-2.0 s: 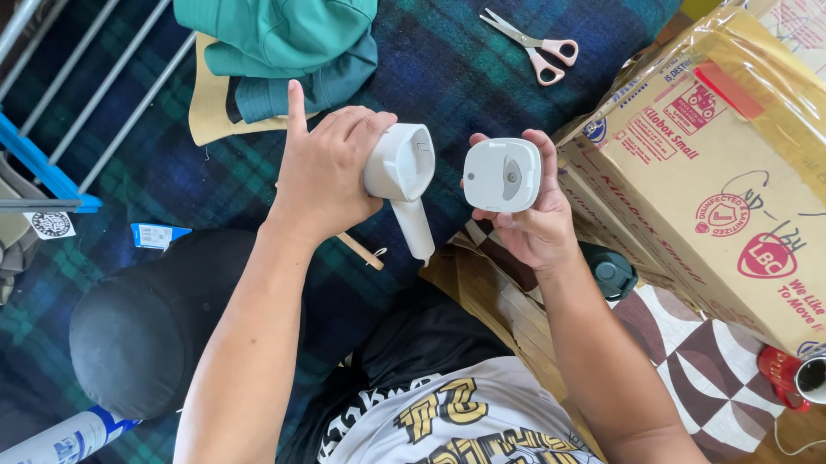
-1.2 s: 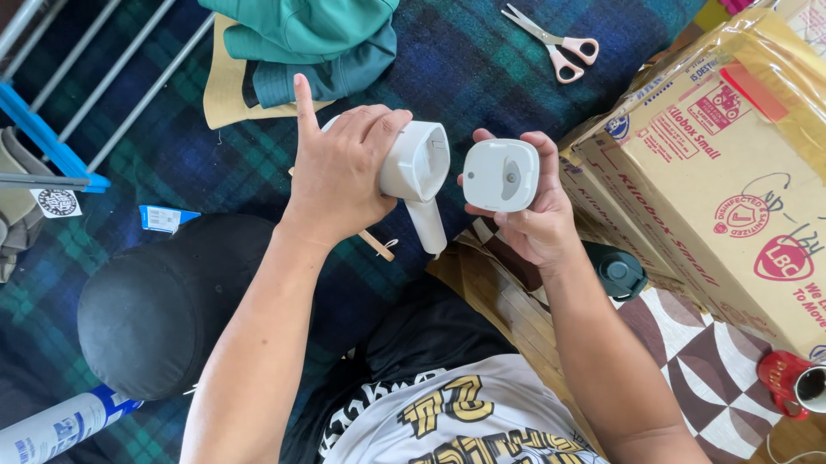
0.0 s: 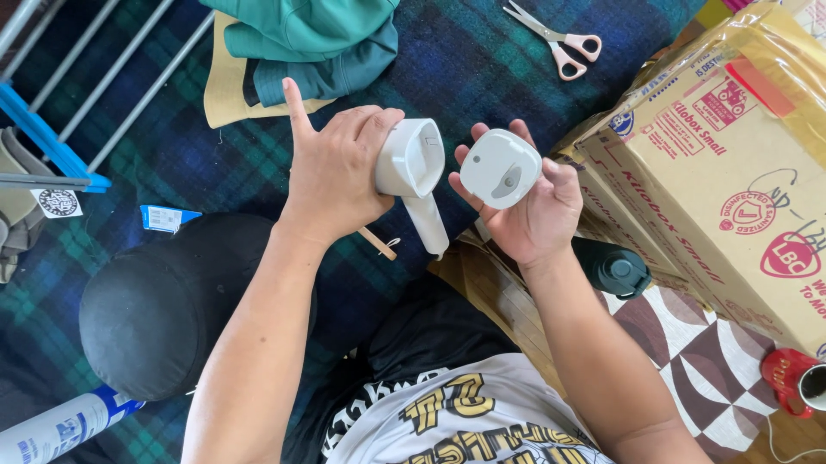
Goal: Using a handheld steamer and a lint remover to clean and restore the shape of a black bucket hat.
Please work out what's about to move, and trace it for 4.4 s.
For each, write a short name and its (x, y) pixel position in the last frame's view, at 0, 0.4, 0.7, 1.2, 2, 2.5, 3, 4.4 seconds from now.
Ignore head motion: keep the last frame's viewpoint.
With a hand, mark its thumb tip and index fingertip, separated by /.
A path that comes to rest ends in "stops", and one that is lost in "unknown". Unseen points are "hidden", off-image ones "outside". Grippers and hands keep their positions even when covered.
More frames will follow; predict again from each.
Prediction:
white handheld steamer: (394, 159) (398, 164) (397, 164) (397, 165) (419, 182) (423, 182) (469, 221) (321, 252)
clear steamer water tank: (501, 169) (502, 169) (503, 168) (486, 174) (471, 172) (472, 180) (522, 217) (377, 240)
left hand: (406, 181)/(398, 118) (407, 186)/(404, 125) (409, 188)/(400, 127) (398, 195)/(395, 132) (414, 190)/(411, 142) (414, 179)/(423, 136) (434, 213)/(450, 177) (226, 381)/(181, 378)
right hand: (543, 160)/(517, 127) (549, 144)/(507, 131) (543, 152)/(505, 132) (500, 173)/(494, 135) (448, 184)/(464, 143) (477, 220)/(474, 124) (465, 272)/(451, 225) (350, 309)/(330, 299)

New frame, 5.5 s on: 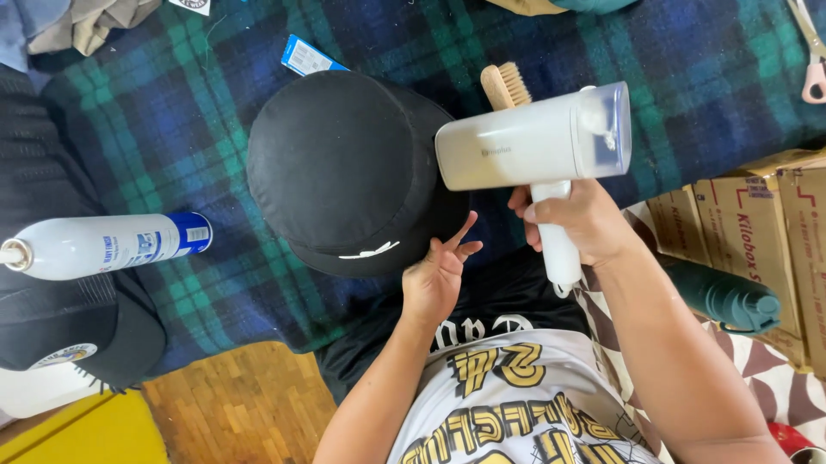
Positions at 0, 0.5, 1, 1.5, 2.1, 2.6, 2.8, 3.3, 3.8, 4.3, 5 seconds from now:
white handheld steamer: (523, 144) (523, 150) (521, 165) (524, 168) (523, 150) (524, 176) (521, 165) (525, 167) (561, 101) (522, 102) (527, 123)
clear steamer water tank: (604, 130) (601, 132) (600, 147) (601, 167) (599, 135) (600, 159) (599, 152) (604, 160) (650, 80) (590, 66) (599, 90)
left hand: (433, 238)/(445, 206) (437, 249)/(444, 219) (439, 255)/(444, 226) (431, 262)/(444, 235) (429, 242)/(453, 207) (444, 267)/(448, 214) (432, 266)/(449, 230) (445, 267)/(439, 236) (483, 223)/(488, 190) (450, 220)/(482, 209) (430, 244)/(461, 218)
right hand: (526, 214)/(518, 196) (531, 216)/(518, 208) (533, 231)/(520, 218) (527, 234)/(518, 222) (532, 211)/(522, 199) (541, 229)/(528, 221) (537, 225)/(525, 214) (533, 231)/(522, 220) (567, 178)/(553, 164) (546, 167)/(530, 163) (551, 194)/(535, 187)

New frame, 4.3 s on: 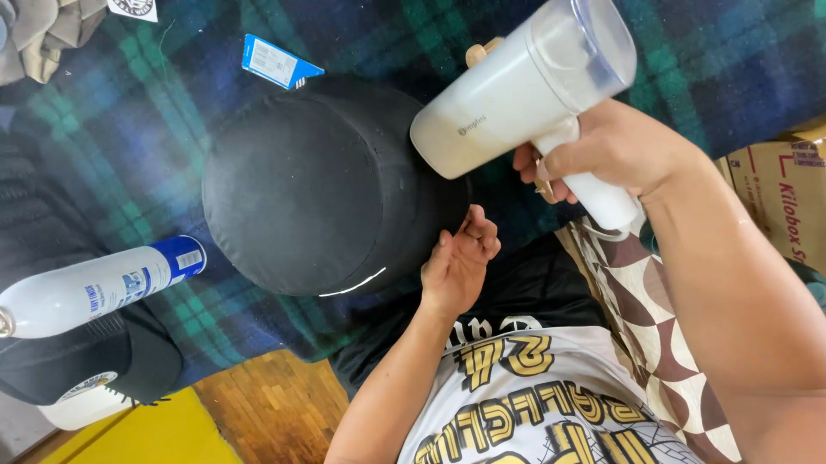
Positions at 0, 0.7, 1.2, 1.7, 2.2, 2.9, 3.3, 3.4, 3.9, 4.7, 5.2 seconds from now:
white handheld steamer: (510, 98) (518, 119) (521, 145) (510, 136) (514, 155) (507, 251) (458, 301) (438, 314) (453, 308) (471, 304) (450, 308)
clear steamer water tank: (589, 48) (602, 75) (610, 127) (597, 113) (595, 133) (587, 268) (508, 362) (470, 382) (480, 373) (502, 371) (490, 376)
left hand: (442, 231)/(477, 216) (422, 261)/(455, 227) (354, 296)/(374, 279) (270, 270)/(285, 256) (284, 253)/(288, 245) (267, 252)/(276, 248) (273, 243)/(278, 248) (278, 243)/(282, 249) (383, 305)/(330, 187) unknown
right hand: (542, 172)/(524, 166) (550, 200)/(533, 192) (530, 218)/(519, 204) (521, 216)/(508, 199) (526, 229)/(512, 215) (510, 312)/(504, 293) (490, 346)/(501, 339) (485, 343)/(480, 335) (496, 343)/(505, 340) (506, 356)/(520, 345) (472, 357)/(479, 326)

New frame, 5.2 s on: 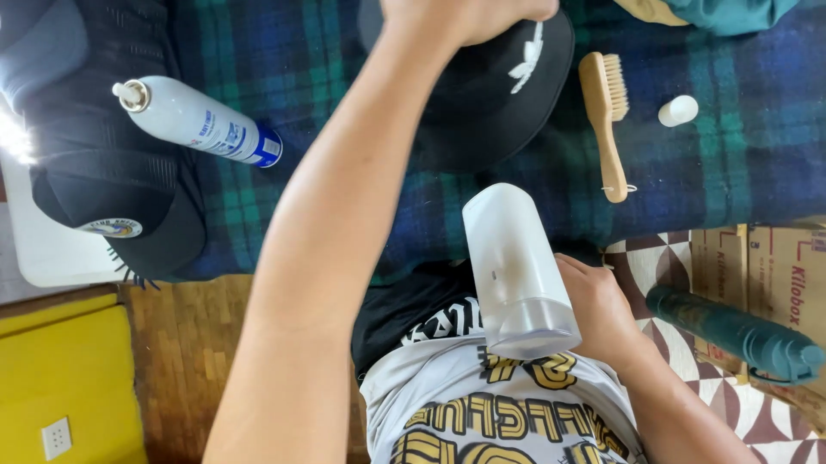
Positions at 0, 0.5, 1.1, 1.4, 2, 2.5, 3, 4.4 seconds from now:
white handheld steamer: (514, 258) (422, 192) (416, 196) (422, 198) (424, 202) (420, 203) (423, 200) (424, 194)
clear steamer water tank: (532, 329) (406, 251) (403, 263) (407, 261) (411, 263) (406, 264) (411, 264) (412, 261)
black bucket hat: hidden (464, 66) (475, 73) (480, 75) (479, 80) (476, 85) stops
right hand: (521, 307)/(534, 282) (455, 251)/(457, 228) (442, 251)/(447, 235) (450, 247)/(454, 239) (452, 250)/(457, 245) (453, 252)/(454, 244) (457, 250)/(462, 248) (461, 242)/(460, 235)

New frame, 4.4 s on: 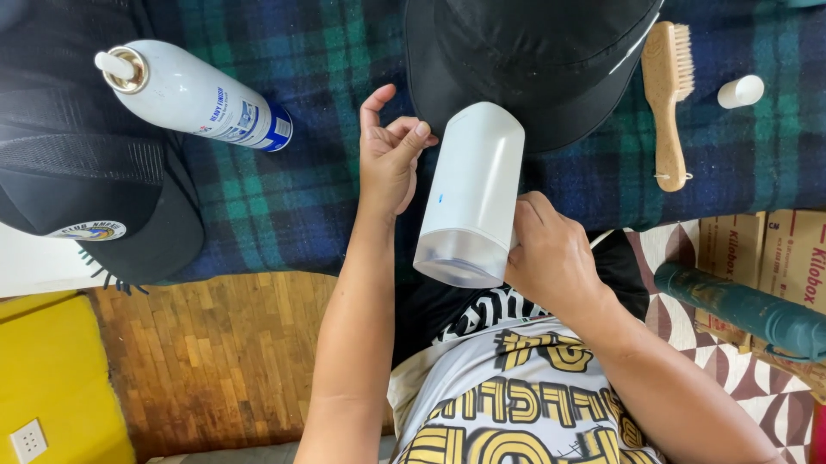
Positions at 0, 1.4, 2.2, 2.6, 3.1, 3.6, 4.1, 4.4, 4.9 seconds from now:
white handheld steamer: (474, 183) (485, 189) (501, 189) (468, 182) (491, 185) (461, 149) (550, 184) (488, 185) (606, 163)
clear steamer water tank: (461, 258) (480, 261) (494, 263) (459, 257) (474, 275) (428, 245) (552, 255) (483, 257) (629, 233)
left hand: (424, 126)/(392, 92) (422, 127)/(394, 93) (420, 126)/(391, 90) (419, 126)/(391, 90) (447, 145)/(401, 107) (440, 150)/(397, 114) (441, 141)/(406, 103) (391, 140)/(396, 105) (434, 131)/(436, 133)
right hand: (516, 237)/(517, 229) (523, 242)/(528, 238) (546, 243)/(546, 238) (515, 234)/(519, 224) (538, 232)/(533, 219) (491, 215)/(503, 195) (566, 238)/(574, 231) (518, 241)/(527, 227) (601, 232)/(617, 225)

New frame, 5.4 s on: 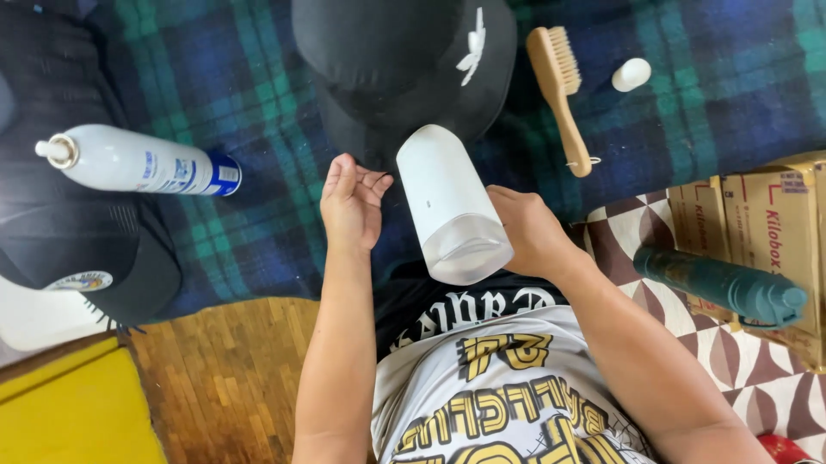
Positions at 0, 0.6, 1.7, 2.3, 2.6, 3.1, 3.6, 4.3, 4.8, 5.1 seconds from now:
white handheld steamer: (445, 189) (579, 75) (565, 53) (569, 95) (565, 60) (560, 76) (544, 127) (544, 134) (498, 186) (403, 213)
clear steamer water tank: (467, 249) (666, 78) (667, 49) (665, 96) (665, 58) (665, 70) (620, 129) (617, 141) (556, 217) (403, 277)
left hand: (346, 162)/(351, 167) (366, 161)/(385, 134) (313, 169)/(309, 155) (312, 155)/(284, 118) (330, 175)/(304, 143) (349, 178)/(307, 147) (354, 175)/(314, 146) (336, 181)/(304, 155) (331, 165)/(298, 142) (315, 169)/(293, 144)
right hand: (473, 241)/(481, 225) (584, 128)/(565, 142) (581, 110)/(551, 128) (566, 147)/(545, 161) (565, 123)/(540, 134) (562, 135)/(547, 144) (551, 167)/(537, 183) (542, 178)/(529, 192) (496, 232)/(495, 237) (430, 263)/(439, 248)

